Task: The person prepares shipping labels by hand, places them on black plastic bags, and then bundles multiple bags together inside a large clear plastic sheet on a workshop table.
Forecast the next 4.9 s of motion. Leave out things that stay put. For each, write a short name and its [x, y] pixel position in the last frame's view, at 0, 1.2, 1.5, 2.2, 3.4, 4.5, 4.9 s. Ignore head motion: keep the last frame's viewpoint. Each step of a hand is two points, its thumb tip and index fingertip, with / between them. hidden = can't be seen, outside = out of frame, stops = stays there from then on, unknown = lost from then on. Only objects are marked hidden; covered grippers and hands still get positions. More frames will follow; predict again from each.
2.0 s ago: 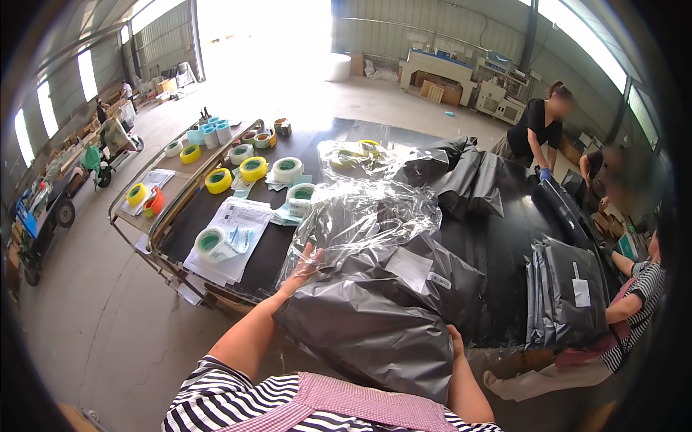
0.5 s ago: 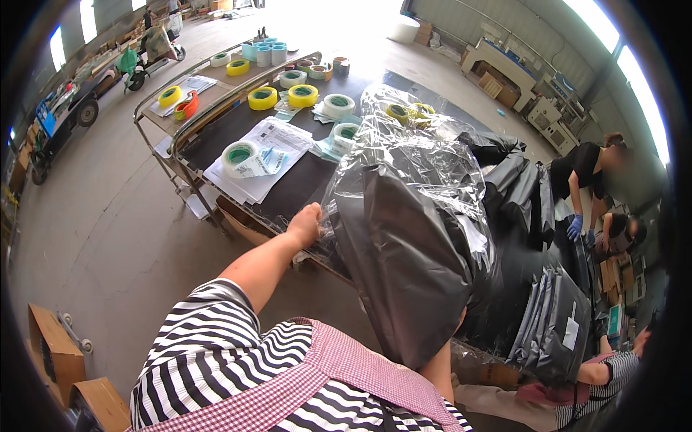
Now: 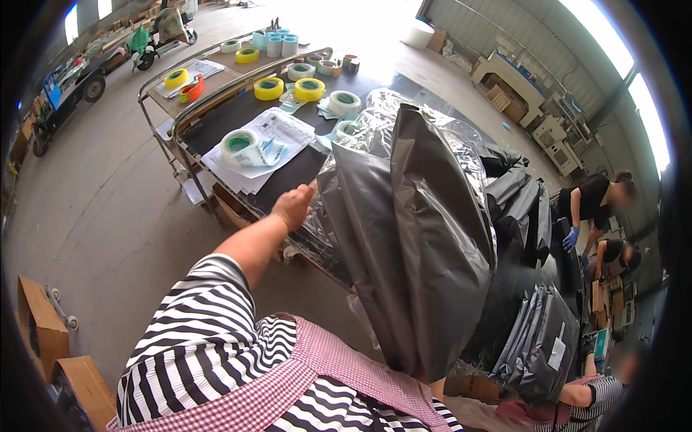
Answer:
large clear plastic bag: [405, 151] [437, 157] [425, 172] [455, 200] [492, 207] [433, 203] [427, 205]
stack of black mailer bags: [416, 248] [412, 257] [411, 256] [430, 262] [428, 252] [418, 237] [406, 234]
left hand: [307, 207]/[315, 185] [369, 180]/[362, 182] [321, 217]/[314, 209] [343, 286]/[351, 282] [499, 257]/[503, 257] [352, 289]/[365, 282] [318, 238]/[321, 228]
right hand: [453, 316]/[444, 306] [423, 314]/[414, 301] [414, 313]/[397, 302] [399, 305]/[390, 294] [449, 296]/[456, 290] [454, 301]/[455, 301] [432, 323]/[442, 301]

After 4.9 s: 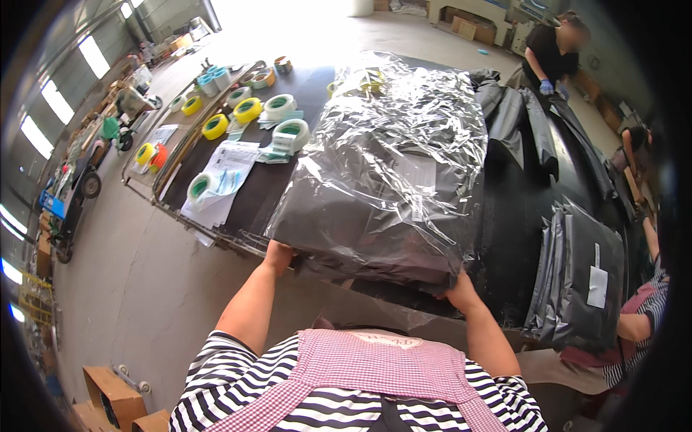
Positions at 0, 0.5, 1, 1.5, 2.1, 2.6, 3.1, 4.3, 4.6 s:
large clear plastic bag: [389, 167] [388, 191] [384, 177] [368, 197] [354, 190] [367, 185] [364, 189] [380, 194] [383, 189]
stack of black mailer bags: [378, 205] [380, 222] [386, 154] [372, 160] [367, 173] [377, 168] [365, 189] [386, 189] [383, 183]
left hand: [295, 240]/[297, 229] [281, 325]/[286, 319] [302, 279]/[304, 279] [266, 310]/[270, 289] [315, 252]/[320, 234] [336, 267]/[343, 254] [345, 261]/[347, 246] [325, 300]/[327, 287] [366, 298]/[367, 287]
right hand: [442, 288]/[448, 261] [451, 348]/[445, 343] [439, 305]/[432, 305] [423, 366]/[415, 362] [345, 229]/[341, 213] [362, 186]/[366, 184] [343, 244]/[346, 228] [365, 259]/[364, 251] [369, 258]/[368, 250]

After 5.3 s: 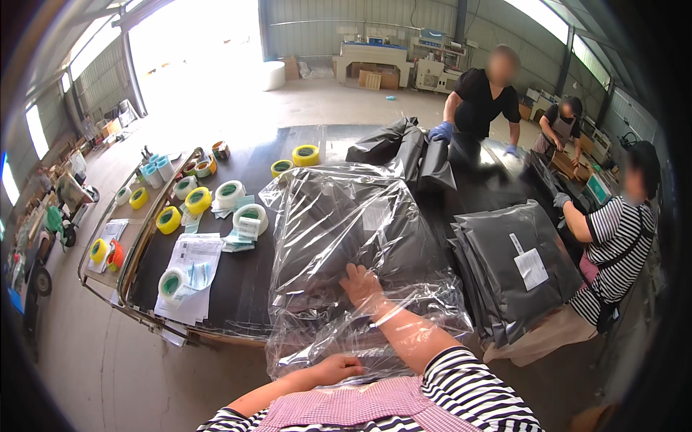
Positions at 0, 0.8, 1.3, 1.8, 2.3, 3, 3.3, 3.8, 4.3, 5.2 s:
large clear plastic bag: [351, 265] [354, 263] [348, 262] [353, 268] [347, 260] [346, 281] [369, 244] stops
stack of black mailer bags: [351, 240] [351, 236] [346, 230] [354, 230] [348, 218] [340, 218] stops
stack of black mailer bags: [514, 268] [514, 268] [514, 268] [514, 268] [514, 268] [514, 268] [514, 268] [507, 275] [502, 277] [512, 268]
left hand: [360, 372]/[357, 373] [370, 368]/[374, 360] [344, 360]/[342, 335] [341, 364]/[349, 358] [354, 358]/[357, 349] [319, 352]/[314, 338] [322, 344]/[317, 331] [488, 293]/[474, 275] [480, 259]/[468, 268] [551, 306]/[561, 292]
right hand: [348, 287]/[350, 286] [347, 268]/[346, 263] [356, 299]/[360, 286] [348, 272]/[358, 257] [318, 278]/[329, 268] [413, 394]/[406, 378] [540, 336]/[538, 338] [538, 251]/[541, 231] [544, 255]/[537, 261] [505, 261]/[491, 244]

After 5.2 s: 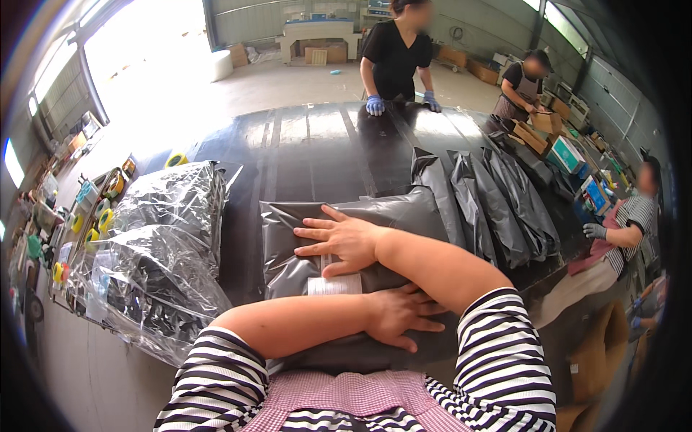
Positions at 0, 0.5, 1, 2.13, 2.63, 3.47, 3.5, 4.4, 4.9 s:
stack of black mailer bags: [357, 281] [359, 270] [359, 267] [359, 267] [358, 263] [357, 264] [357, 263] [352, 264] [350, 253]
left hand: [412, 350]/[442, 326] [426, 338]/[452, 316] [424, 337]/[450, 316] [422, 335]/[448, 315] [421, 334]/[448, 314] [419, 332]/[446, 311] [418, 332]/[445, 311] [422, 330]/[449, 311] [429, 319]/[449, 308]
right hand: [324, 276]/[297, 252] [340, 275]/[313, 250] unknown

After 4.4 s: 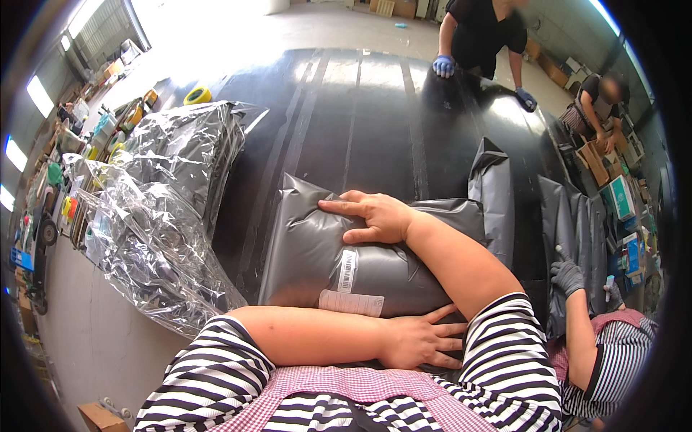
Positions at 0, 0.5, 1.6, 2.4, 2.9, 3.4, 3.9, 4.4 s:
stack of black mailer bags: [373, 275] [374, 261] [368, 257] [364, 257] [363, 254] [374, 303] [374, 282] [378, 279]
left hand: [426, 374]/[463, 364] [438, 371]/[464, 363] [436, 365]/[462, 357] [440, 362]/[461, 355] [433, 366]/[455, 360] [403, 337]/[427, 295] [295, 249]/[299, 251] [156, 249]/[144, 237]
right hand: [346, 242]/[326, 204] [349, 240]/[328, 201] [346, 242]/[326, 205] [348, 240]/[326, 206] [350, 242]/[327, 205] [481, 245]/[490, 199] [483, 285]/[451, 293] [481, 284]/[472, 280]

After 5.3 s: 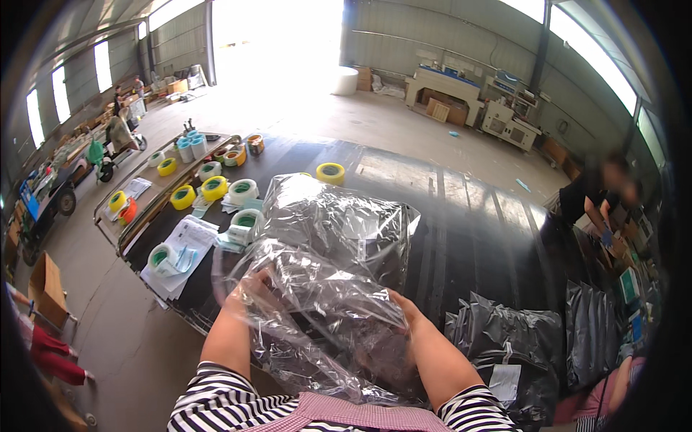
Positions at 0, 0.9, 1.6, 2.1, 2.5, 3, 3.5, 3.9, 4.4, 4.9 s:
large clear plastic bag: [330, 275] [393, 259] [379, 290] [444, 309] [444, 309] [444, 309] [444, 309] [444, 309] [444, 309] [401, 263]
stack of black mailer bags: [337, 227] [412, 229] stops
stack of black mailer bags: [506, 362] [506, 362] [506, 362] [506, 362] [492, 368] [521, 399] [546, 382] [333, 375] [345, 365] [354, 360]
left hand: [275, 260]/[278, 263] [282, 257]/[288, 254] [311, 362]/[317, 347] outside/[475, 415] [454, 339]/[442, 345] [491, 386]/[490, 362] [461, 263]/[476, 252] [280, 296]/[295, 312] [295, 284]/[288, 241] [362, 254]/[359, 250]
right hand: [389, 289]/[375, 297] [459, 338]/[450, 322] [394, 398]/[394, 375] [570, 373]/[572, 368] [544, 357]/[526, 368] [553, 418]/[541, 412] unknown

